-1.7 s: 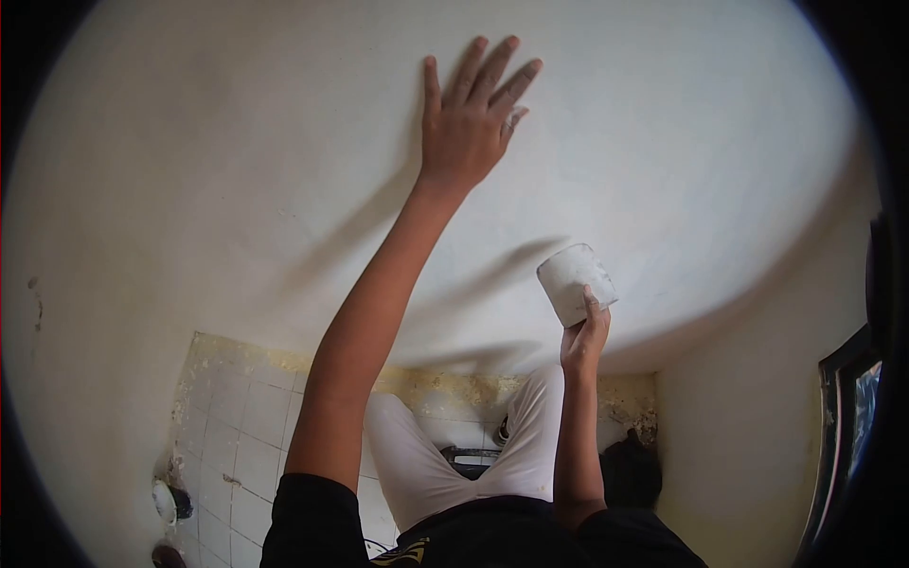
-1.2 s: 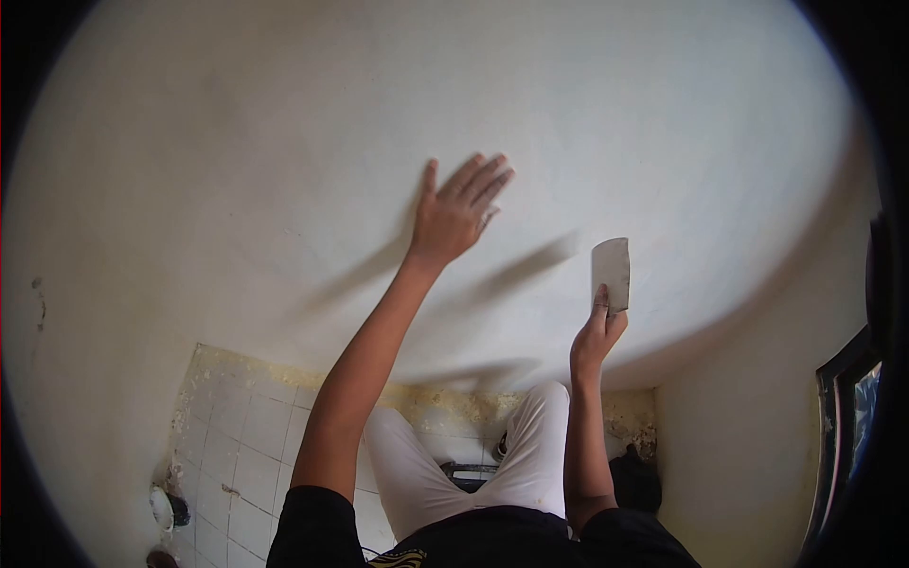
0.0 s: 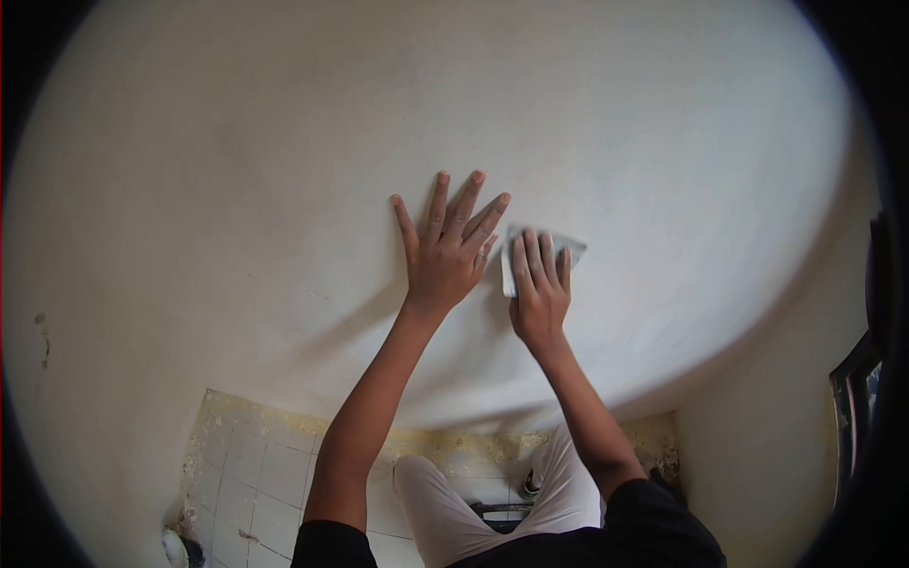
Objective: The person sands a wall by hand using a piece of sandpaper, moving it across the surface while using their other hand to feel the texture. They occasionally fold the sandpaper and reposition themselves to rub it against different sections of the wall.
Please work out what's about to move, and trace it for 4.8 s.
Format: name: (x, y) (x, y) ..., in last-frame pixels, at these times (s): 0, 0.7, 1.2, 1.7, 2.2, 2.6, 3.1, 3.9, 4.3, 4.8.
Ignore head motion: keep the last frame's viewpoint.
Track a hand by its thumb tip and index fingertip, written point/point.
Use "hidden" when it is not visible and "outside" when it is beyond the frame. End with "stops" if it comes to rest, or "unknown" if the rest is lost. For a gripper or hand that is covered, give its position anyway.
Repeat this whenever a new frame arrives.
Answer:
grey sandpaper sheet: (541, 261) (531, 195) (515, 240) (537, 289) (547, 260) (544, 72) (543, 183) (539, 152) (549, 178) (552, 264)
left hand: (490, 236)/(504, 196) (475, 270)/(480, 228) (460, 274)/(466, 234) (469, 291)/(473, 246) (474, 289)/(487, 250) (477, 298)/(507, 265) (458, 293)/(478, 257) (460, 282)/(474, 239) (469, 280)/(493, 240) (477, 273)/(505, 231)
right hand: (530, 275)/(519, 239) (518, 222)/(505, 168) (499, 258)/(484, 217) (524, 308)/(513, 269) (528, 282)/(522, 238) (521, 111)/(498, 47) (527, 209)/(512, 157) (517, 182)/(511, 125) (533, 208)/(528, 144) (538, 280)/(534, 239)

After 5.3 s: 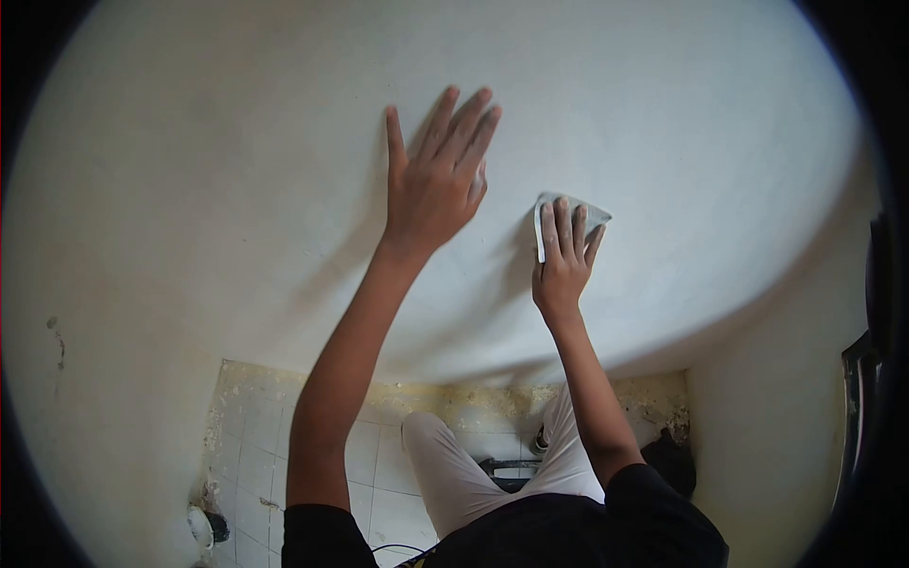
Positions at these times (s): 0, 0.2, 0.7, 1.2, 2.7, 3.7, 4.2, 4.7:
grey sandpaper sheet: (570, 227) (561, 147) (532, 156) (539, 210) (513, 91) (545, 269) (558, 236) (542, 69)
left hand: (473, 167)/(499, 113) (476, 129)/(500, 70) (451, 160)/(454, 103) (463, 189)/(463, 131) (453, 248)/(445, 202) (473, 245)/(471, 205) (495, 244)/(492, 206) (489, 259)/(485, 224)
right hand: (551, 244)/(546, 198) (544, 170)/(534, 117) (515, 183)/(501, 131) (525, 226)/(513, 182) (497, 130)/(478, 72) (530, 280)/(528, 248) (542, 246)/(537, 213) (518, 107)/(506, 44)

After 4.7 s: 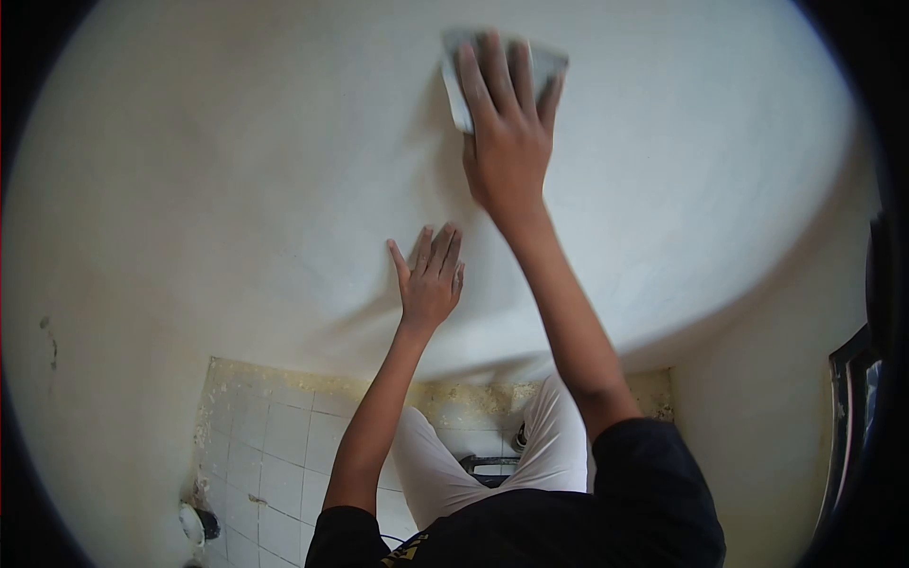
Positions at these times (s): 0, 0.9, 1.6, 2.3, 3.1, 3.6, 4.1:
grey sandpaper sheet: (503, 80) (476, 271) (544, 247) (541, 232) (579, 147) (616, 167) (597, 235)
left hand: (459, 265)/(454, 231) (432, 278)/(428, 237) (479, 233)/(481, 188) (469, 241)/(470, 201) (473, 247)/(456, 207) (519, 261)/(534, 229) (519, 269)/(535, 236)
right hand: (479, 118)/(465, 55) (470, 280)/(452, 255) (528, 262)/(524, 224) (530, 249)/(521, 209) (565, 179)/(562, 117) (595, 191)/(605, 139) (577, 251)/(585, 210)

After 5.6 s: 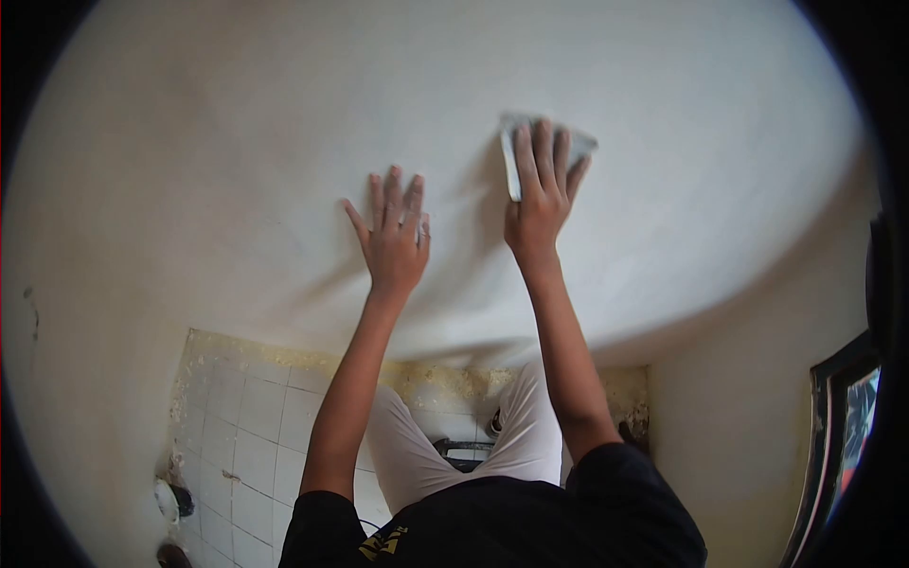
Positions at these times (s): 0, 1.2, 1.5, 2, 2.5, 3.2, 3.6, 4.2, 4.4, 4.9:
grey sandpaper sheet: (544, 156) (402, 99) (426, 194) (395, 15) (434, 193) (421, 251) (402, 271) (343, 234) (371, 288) (367, 257)
left hand: (423, 216)/(416, 176) (381, 258)/(368, 217) (384, 253)/(366, 214) (387, 244)/(372, 203) (391, 272)/(380, 233) (382, 299)/(363, 264) unknown
right hand: (527, 179)/(522, 128) (406, 128)/(362, 83) (420, 215)/(395, 177) (398, 60)/outside (434, 215)/(400, 175) (424, 257)/(394, 240) (403, 280)/(375, 262) (349, 244)/(319, 227) (380, 298)/(351, 285) (372, 266)/(344, 250)

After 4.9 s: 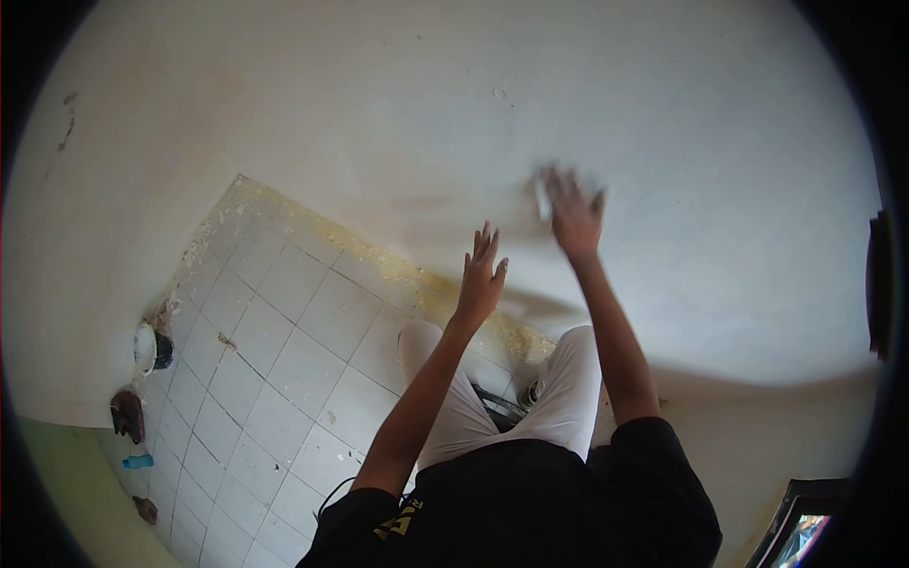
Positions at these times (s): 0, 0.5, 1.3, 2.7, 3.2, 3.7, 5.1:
grey sandpaper sheet: (567, 193) (654, 130) (632, 204) (508, 311) (440, 250) (359, 209) (401, 208)
dark plastic stool: (500, 410) (500, 410) (500, 410) (500, 410) (475, 413) (405, 398) (364, 360)
right hand: (564, 203)/(548, 173) (640, 158)/(624, 112) (625, 211)/(616, 179) (501, 349)/(488, 346) (438, 444)/(434, 443) (374, 408)/(379, 402) (339, 337)/(352, 345)

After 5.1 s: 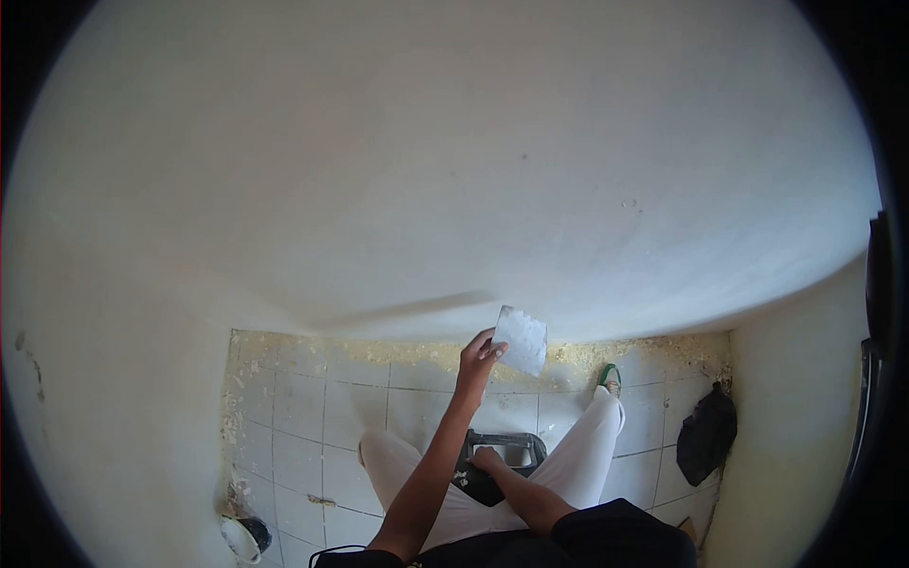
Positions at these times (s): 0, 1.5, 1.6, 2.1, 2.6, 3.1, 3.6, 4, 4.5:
grey sandpaper sheet: (520, 341) (530, 396) (532, 393) (607, 310) (670, 252) (586, 225) (621, 167) (678, 26) (511, 213)
left hand: (506, 347)/(503, 332) (514, 407)/(509, 387) (514, 401)/(507, 380) (550, 319)/(564, 278) (551, 189)/(586, 148) (498, 215)/(505, 167) (477, 233)/(474, 189) (484, 233)/(481, 185) (451, 261)/(447, 219)
right hand: (464, 460)/(476, 457) (530, 397)/(529, 381) (534, 393)/(531, 377) (619, 310)/(606, 294) (654, 250)/(686, 221) (576, 237)/(560, 207) (607, 176)/(594, 136) (629, 38)/outside (515, 219)/(477, 205)

